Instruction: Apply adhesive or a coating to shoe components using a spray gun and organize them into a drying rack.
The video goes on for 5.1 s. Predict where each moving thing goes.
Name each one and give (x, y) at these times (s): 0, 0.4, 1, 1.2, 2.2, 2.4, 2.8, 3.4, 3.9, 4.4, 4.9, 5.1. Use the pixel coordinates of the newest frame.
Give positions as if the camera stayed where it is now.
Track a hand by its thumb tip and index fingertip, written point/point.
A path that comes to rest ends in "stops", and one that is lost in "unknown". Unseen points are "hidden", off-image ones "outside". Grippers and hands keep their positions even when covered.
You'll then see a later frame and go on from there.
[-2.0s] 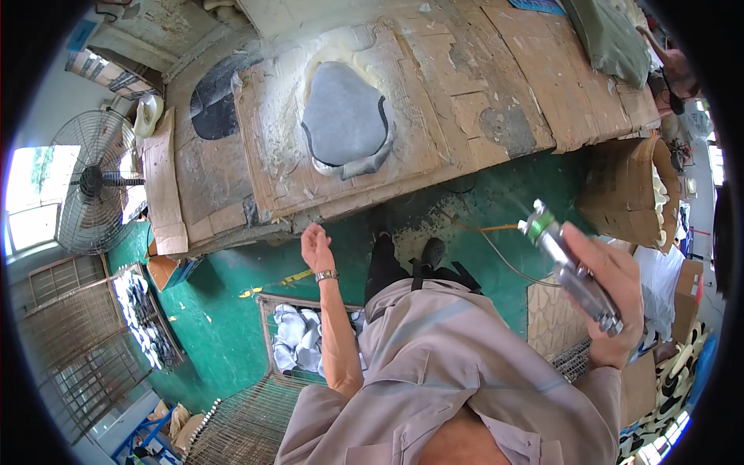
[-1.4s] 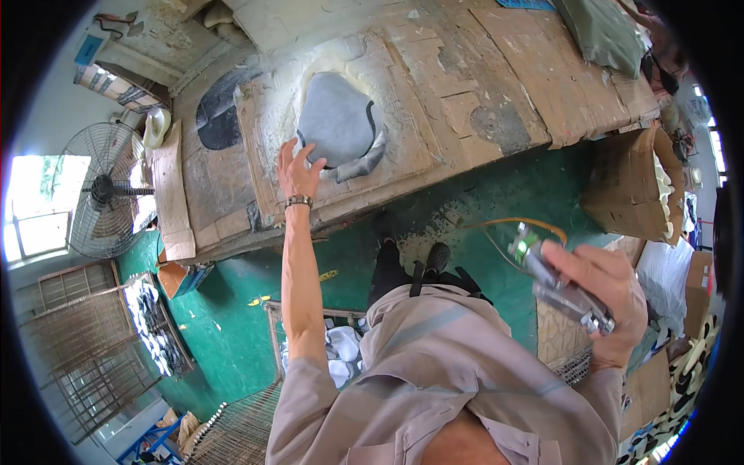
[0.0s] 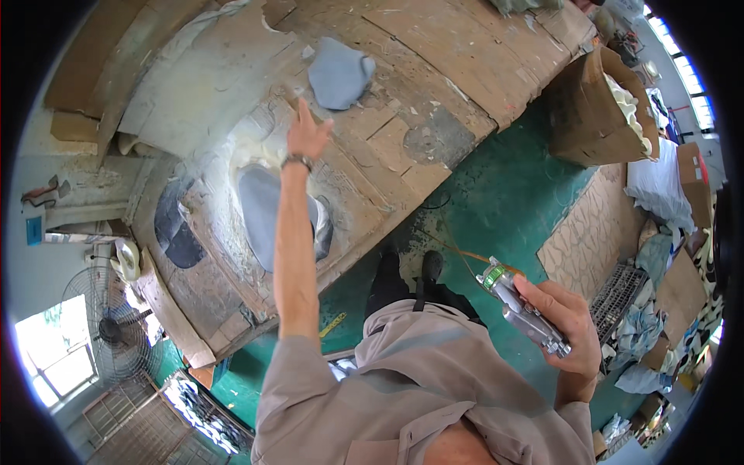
metal spray gun with green collar: (520, 306) (519, 330) (542, 370) (523, 387) (382, 457) (373, 460) outside outside outside outside (512, 393) (503, 383)
gray fabric shoe upper with black trim: (263, 213) (273, 211) (276, 211) (277, 218) stops
left hand: (330, 124)/(300, 102) (322, 248)/(282, 217) (314, 244)/(267, 212) (307, 257)/(253, 233) (351, 348)/(350, 343) (340, 339)/(336, 334) (346, 344)/(343, 340) (349, 345)/(349, 340) (348, 345)/(347, 341) (356, 348)/(354, 344) (376, 359)/(373, 355) (378, 354)/(376, 350)
right hand: (534, 334)/(522, 278) (533, 356)/(516, 301) (550, 390)/(545, 349) (528, 406)/(525, 363) (401, 462)/(364, 445) outside/(362, 448) outside outside outside outside/(410, 460) (521, 400)/(510, 376) (509, 394)/(499, 361)

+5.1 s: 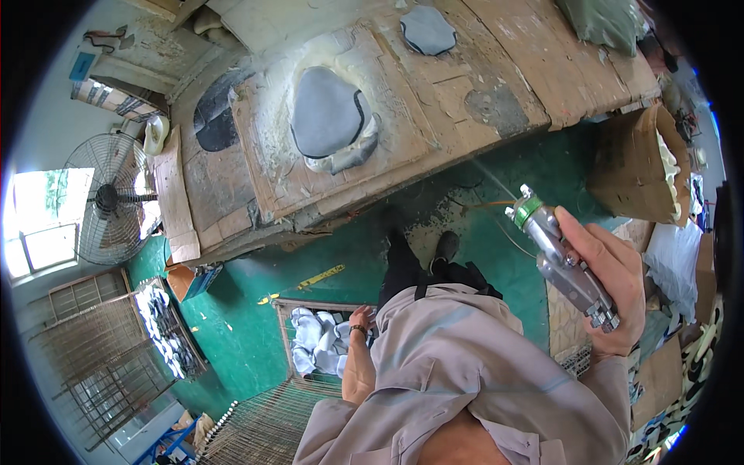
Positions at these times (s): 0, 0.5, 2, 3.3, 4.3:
metal spray gun with green collar: (560, 256) (468, 206) (581, 254) (617, 264) (590, 223)
gray fabric shoe upper with black trim: (325, 113) (325, 113) (325, 113) (327, 124) (465, 34)
left hand: (367, 305)/(366, 301) (357, 266)/(354, 264) (312, 151)/(305, 140) (312, 74)/(311, 72) (439, 160)/(437, 152)
right hand: (562, 281)/(560, 215) (486, 247)/(457, 165) (590, 275)/(585, 213) (616, 295)/(621, 224) (595, 253)/(595, 195)

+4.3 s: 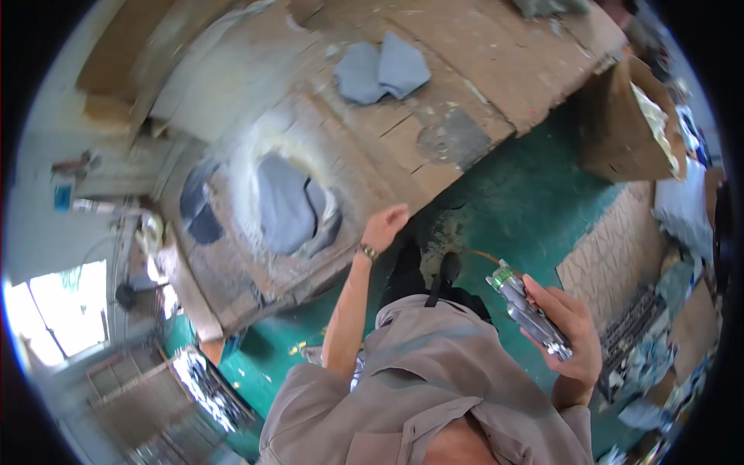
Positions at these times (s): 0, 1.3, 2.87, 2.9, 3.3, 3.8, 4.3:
metal spray gun with green collar: (527, 308) (331, 437) (277, 464) (280, 464) outside (416, 451) (491, 393)
left hand: (403, 219)/(401, 209) (346, 330)/(348, 327) (349, 336)/(351, 333) (349, 336)/(351, 333) (349, 335)/(350, 332) (366, 340)/(365, 337) (378, 347)/(379, 344)
right hand: (534, 334)/(531, 279) (345, 445)/(316, 420) outside/(261, 453) outside/(264, 453) outside/(309, 456) (435, 453)/(409, 435) (495, 399)/(484, 370)

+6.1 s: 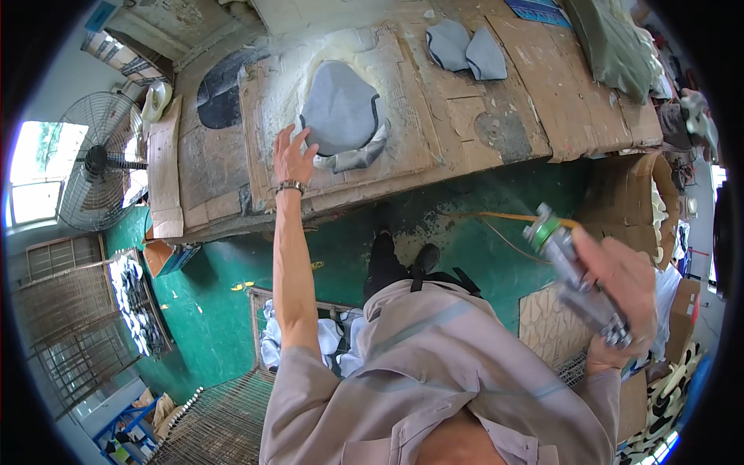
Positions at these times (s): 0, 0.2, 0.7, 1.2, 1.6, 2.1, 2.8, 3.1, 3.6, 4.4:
metal spray gun with green collar: (574, 273) (590, 277) (574, 315) (578, 318) (592, 253) (577, 264) (582, 276) (588, 305) (557, 309) (347, 361)
gray fabric shoe upper with black trim: (339, 108) (339, 108) (341, 106) (342, 103) (381, 36) (527, 27) (512, 90) stops
left hand: (309, 149)/(303, 133) (313, 147)/(309, 134) (310, 126)/(305, 120) (310, 127)/(304, 119) (359, 9)/(354, 3) (505, 24)/(501, 18) (426, 208)/(425, 196) (355, 290)/(350, 287) (340, 291)/(341, 288) (318, 288)/(321, 284)
right hand: (563, 300)/(575, 239) (575, 291)/(600, 230) (571, 339)/(581, 284) (580, 334)/(588, 281) (593, 283)/(600, 220) (572, 290)/(590, 241) (582, 302)/(591, 248) (588, 322)/(599, 270) (556, 330)/(567, 274) (349, 384)/(355, 324)

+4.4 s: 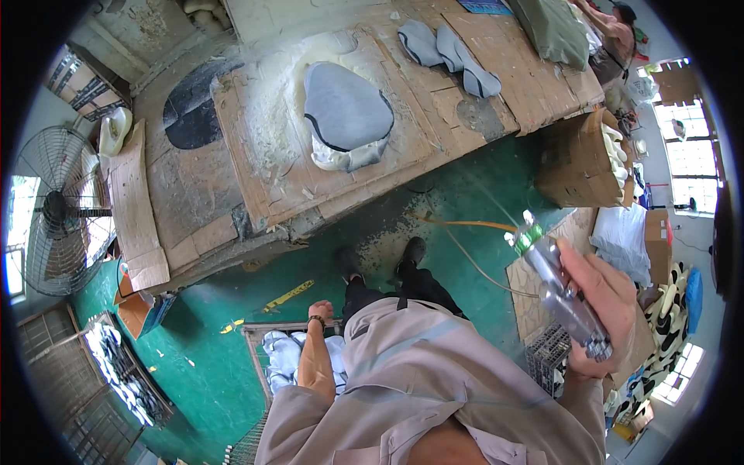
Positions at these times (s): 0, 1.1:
metal spray gun with green collar: (556, 282) (459, 413)
right hand: (553, 309)/(566, 241) (478, 415)/(462, 389)

